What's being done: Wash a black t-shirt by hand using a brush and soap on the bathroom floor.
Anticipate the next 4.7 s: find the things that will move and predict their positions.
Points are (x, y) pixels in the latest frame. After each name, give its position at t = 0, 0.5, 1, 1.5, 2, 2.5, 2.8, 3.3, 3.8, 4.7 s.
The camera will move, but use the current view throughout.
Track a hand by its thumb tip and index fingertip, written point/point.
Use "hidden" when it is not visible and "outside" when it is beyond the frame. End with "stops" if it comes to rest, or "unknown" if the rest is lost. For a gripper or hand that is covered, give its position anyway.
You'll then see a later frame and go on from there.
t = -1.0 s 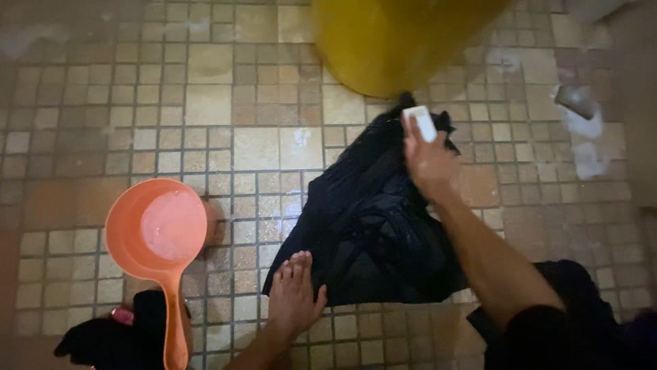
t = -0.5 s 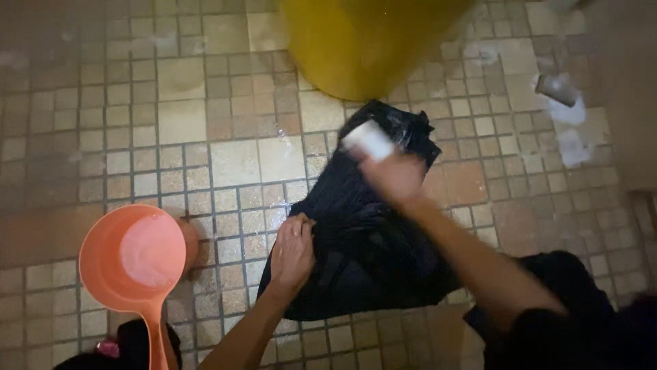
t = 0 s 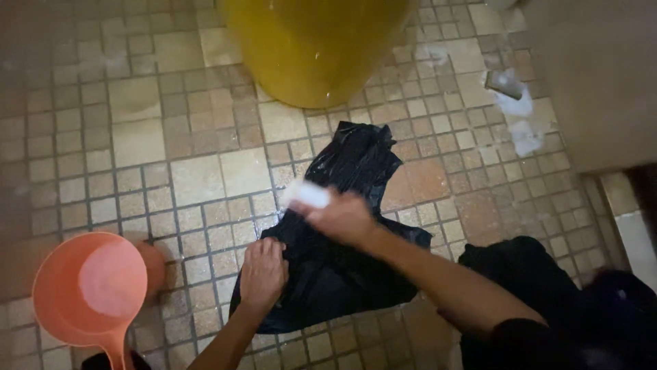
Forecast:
wet black garment: (337, 255) (333, 242) (337, 233) (325, 237) (324, 238) (320, 239) (330, 238) (324, 240) (321, 235) (326, 233)
white scrub brush: (309, 196) (305, 227) (298, 255) (359, 252) (452, 240) (424, 221) (285, 251) (321, 201) (362, 142) (297, 187)
left hand: (287, 261)/(283, 245) (287, 256)/(279, 245) (279, 252)/(274, 237) (269, 256)/(260, 230) (265, 261)/(251, 232) (264, 264)/(250, 234) (272, 267)/(247, 235) (273, 267)/(242, 234) stops
right hand: (312, 211)/(307, 196) (312, 244)/(307, 227) (296, 270)/(310, 256) (348, 274)/(368, 273) (420, 256)/(436, 238) (401, 236)/(415, 236) (293, 272)/(297, 255) (320, 224)/(318, 197) (351, 165)/(355, 146) (307, 211)/(291, 194)

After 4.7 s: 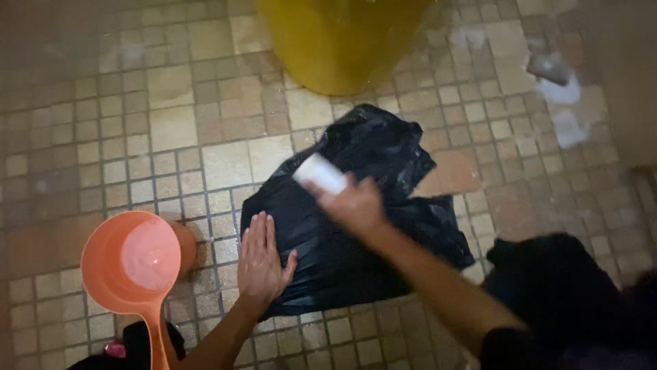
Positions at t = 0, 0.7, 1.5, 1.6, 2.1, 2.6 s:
wet black garment: (349, 221) (351, 221) (349, 233) (350, 240) (356, 209) (353, 155)
white scrub brush: (321, 175) (444, 154) (504, 163) stops
left hand: (295, 251)/(268, 216) (293, 249)/(268, 216) (284, 213)/(272, 202) (285, 216)/(276, 206) (284, 195)/(283, 178) (269, 203)/(265, 185)
right hand: (330, 199)/(315, 181) (433, 176)/(436, 150) (355, 189)/(361, 170) (375, 216)/(381, 189) (438, 188)/(431, 167) (437, 200)/(433, 175)

